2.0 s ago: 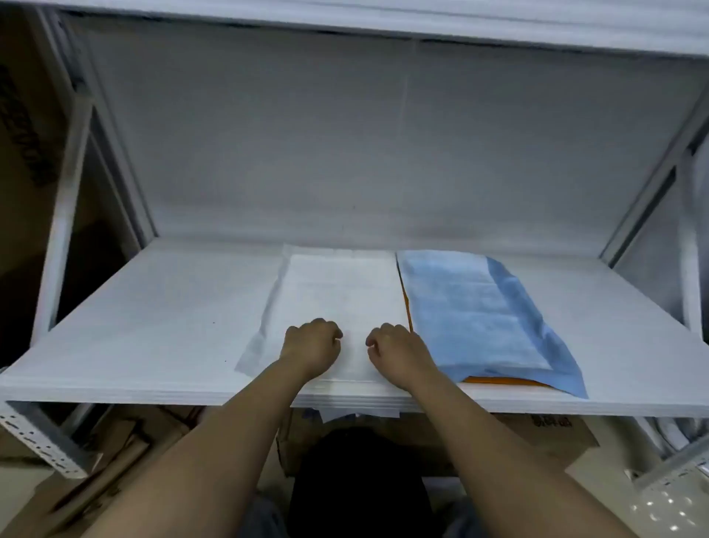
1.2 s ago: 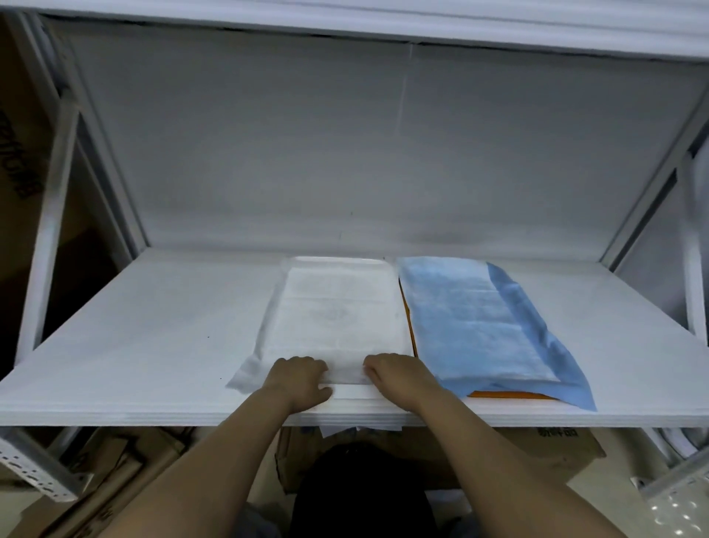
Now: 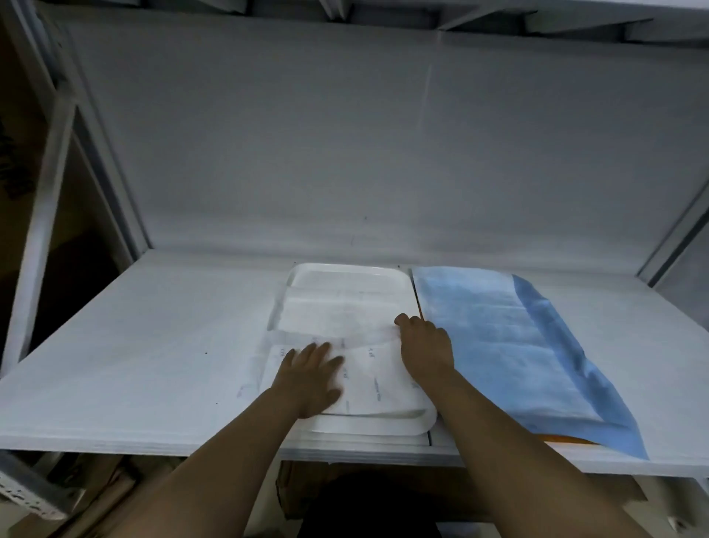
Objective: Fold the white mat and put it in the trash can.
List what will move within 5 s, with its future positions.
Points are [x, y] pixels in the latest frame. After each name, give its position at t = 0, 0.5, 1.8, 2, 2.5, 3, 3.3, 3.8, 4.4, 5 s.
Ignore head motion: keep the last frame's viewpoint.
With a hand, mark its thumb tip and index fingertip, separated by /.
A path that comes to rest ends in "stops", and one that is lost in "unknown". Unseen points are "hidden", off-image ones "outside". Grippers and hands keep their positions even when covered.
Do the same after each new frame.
white mat: [341, 349] [346, 349] [338, 345] [331, 359] [318, 372] [328, 365] [370, 364] [359, 378] [348, 376] [352, 374]
left hand: [340, 385]/[340, 350] [340, 400]/[340, 356] [299, 365]/[295, 358] [274, 379]/[271, 355] [246, 363]/[256, 341] [277, 370]/[271, 339] [346, 396]/[341, 360] [343, 361]/[346, 373] [316, 381]/[320, 358] [337, 388]/[338, 364]
right hand: [415, 337]/[401, 315] [372, 402]/[365, 361] [315, 386]/[314, 381] [347, 360]/[350, 358] [382, 376]/[396, 356] [386, 350]/[393, 354] [416, 338]/[419, 335] [354, 344]/[360, 337] [354, 374]/[357, 351] [366, 460]/[355, 387]

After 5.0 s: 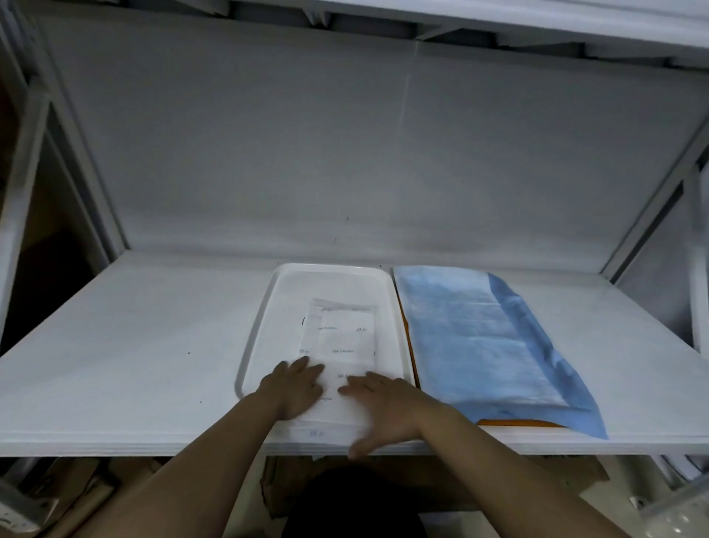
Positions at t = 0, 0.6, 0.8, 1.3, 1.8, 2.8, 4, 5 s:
white mat: [336, 368] [334, 352] [332, 347] [339, 350] [337, 363] [340, 341] [351, 499] outside
left hand: [321, 382]/[322, 359] [307, 362]/[303, 383] [294, 321]/[312, 358] [301, 362]/[291, 361] [309, 365]/[289, 358] [318, 353]/[320, 337] [317, 494]/[316, 482] [324, 515]/[325, 501]
right hand: [350, 448]/[339, 381] [360, 368]/[362, 374] [370, 347]/[370, 351] [366, 328]/[375, 311] [361, 355]/[375, 348] [381, 336]/[389, 320] [374, 494]/[371, 489] [376, 506]/[371, 504]

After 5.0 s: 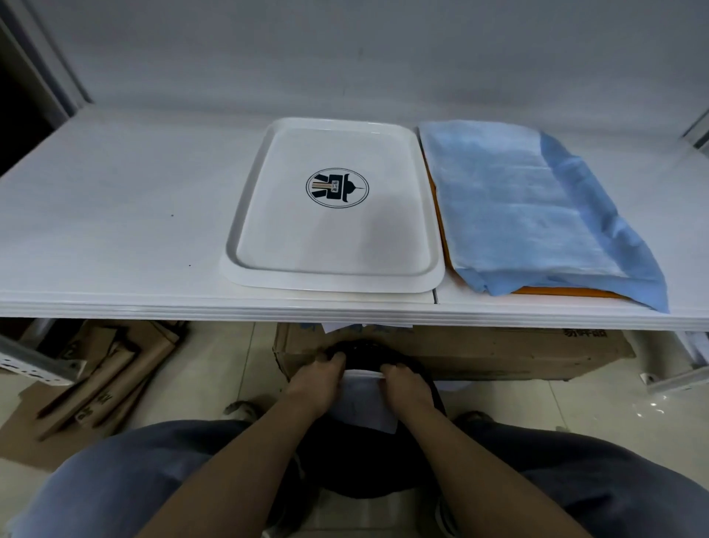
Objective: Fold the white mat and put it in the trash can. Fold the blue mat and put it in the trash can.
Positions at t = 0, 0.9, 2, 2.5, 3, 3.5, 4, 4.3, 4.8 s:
blue mat: [527, 211] [527, 211] [527, 211] [527, 211] [527, 211] [531, 208] [532, 199] [541, 193] [567, 207]
left hand: [337, 380]/[337, 368] [348, 407]/[343, 385] [398, 284]/[382, 283] [467, 234]/[459, 229] [531, 259]/[508, 229] [516, 306]/[510, 251] [519, 280]/[513, 238] [542, 210]/[528, 214] [558, 262]/[533, 188]
right hand: [390, 374]/[385, 372] [391, 392]/[389, 373] [441, 289]/[443, 287] [540, 246]/[532, 252] [583, 256]/[578, 245] [537, 282]/[532, 262] [565, 241]/[558, 252] [594, 237]/[585, 226] [693, 232]/[684, 242]

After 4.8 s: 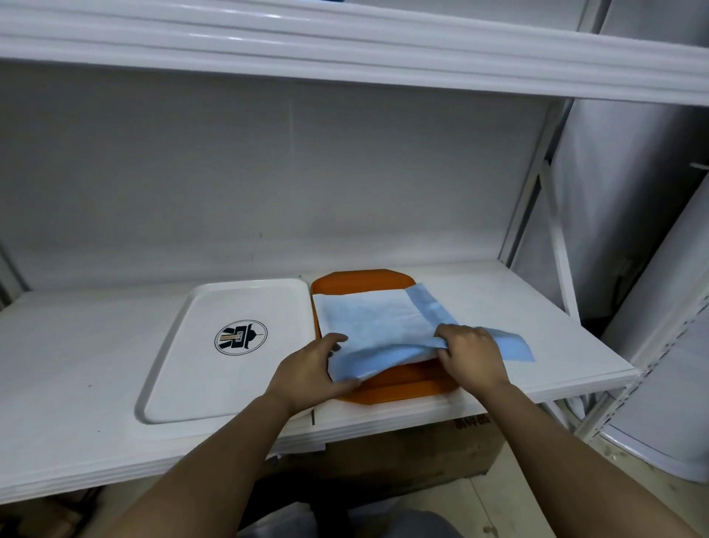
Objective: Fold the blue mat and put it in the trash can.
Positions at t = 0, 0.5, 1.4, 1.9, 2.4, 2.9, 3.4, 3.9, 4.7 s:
blue mat: [399, 331] [406, 333] [388, 346] [388, 346] [394, 343] [395, 341] [395, 340] [395, 343] [389, 341]
left hand: [364, 380]/[349, 331] [349, 355]/[348, 345] [344, 334]/[334, 334] [335, 336]/[326, 330] [328, 329]/[320, 325] [334, 335]/[339, 335] [342, 355]/[338, 345] [325, 351]/[322, 354] [326, 335]/[326, 333]
right hand: [444, 345]/[444, 351] [444, 316]/[442, 317] [420, 300]/[413, 300] [413, 294]/[405, 290] [378, 314]/[388, 297] [365, 339]/[372, 325] [369, 340]/[377, 329] [383, 334]/[395, 329] [386, 335]/[393, 321]

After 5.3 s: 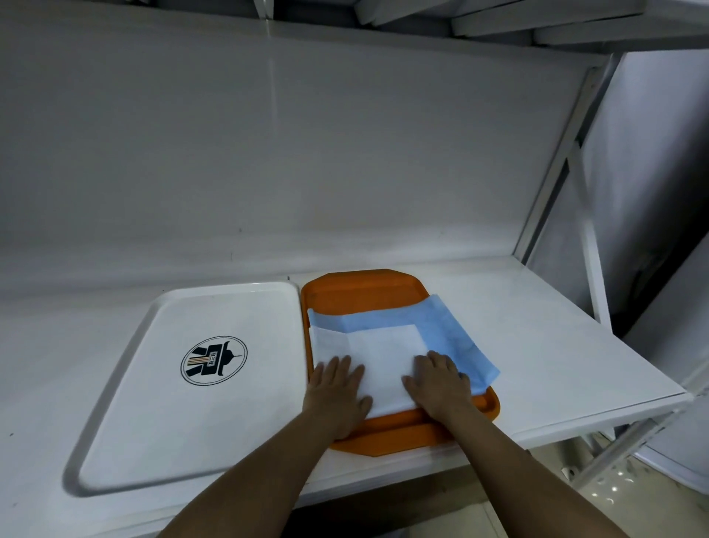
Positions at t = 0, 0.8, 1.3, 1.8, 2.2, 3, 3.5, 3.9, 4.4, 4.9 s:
blue mat: [397, 357] [396, 357] [401, 340] [364, 326] [371, 352] [372, 397] [380, 361] [374, 374] [372, 367] [369, 375]
left hand: [369, 392]/[361, 356] [366, 391]/[352, 366] [353, 372]/[357, 331] [294, 304]/[291, 305] [317, 374]/[328, 366] [322, 435]/[315, 426] [337, 372]/[326, 356] [315, 368]/[308, 346] [330, 363]/[315, 331] [380, 380]/[369, 345]
right hand: [404, 372]/[416, 356] [421, 421]/[397, 391] [401, 347]/[391, 347] [402, 322]/[401, 319] [407, 358]/[398, 329] [423, 428]/[420, 418] [429, 354]/[425, 360] [425, 349]/[432, 342] [411, 351]/[421, 318] [381, 360]/[398, 337]

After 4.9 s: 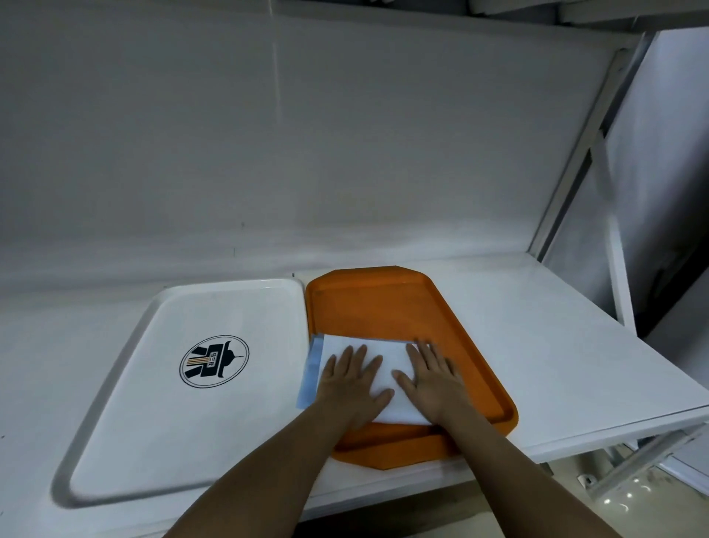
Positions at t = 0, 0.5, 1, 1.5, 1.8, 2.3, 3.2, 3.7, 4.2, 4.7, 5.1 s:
blue mat: [377, 379] [382, 381] [381, 330] [375, 374] [366, 401] [370, 392] [372, 377] [373, 382] [379, 390] [381, 375] [351, 336]
left hand: [389, 386]/[377, 348] [379, 388]/[363, 353] [367, 350]/[349, 298] [337, 403]/[371, 359] [343, 460]/[368, 422] [343, 423]/[356, 425] [361, 369]/[366, 330] [373, 384]/[358, 347] [363, 390]/[352, 344] [369, 379]/[340, 322] [319, 333]/[311, 339]
right hand: [389, 364]/[408, 338] [430, 359]/[468, 357] [418, 309]/[429, 297] [389, 410]/[379, 387] [376, 466]/[362, 449] [408, 419]/[396, 389] [385, 370]/[387, 338] [382, 371]/[389, 345] [378, 389]/[384, 372] [398, 368]/[401, 355] [385, 347]/[399, 336]

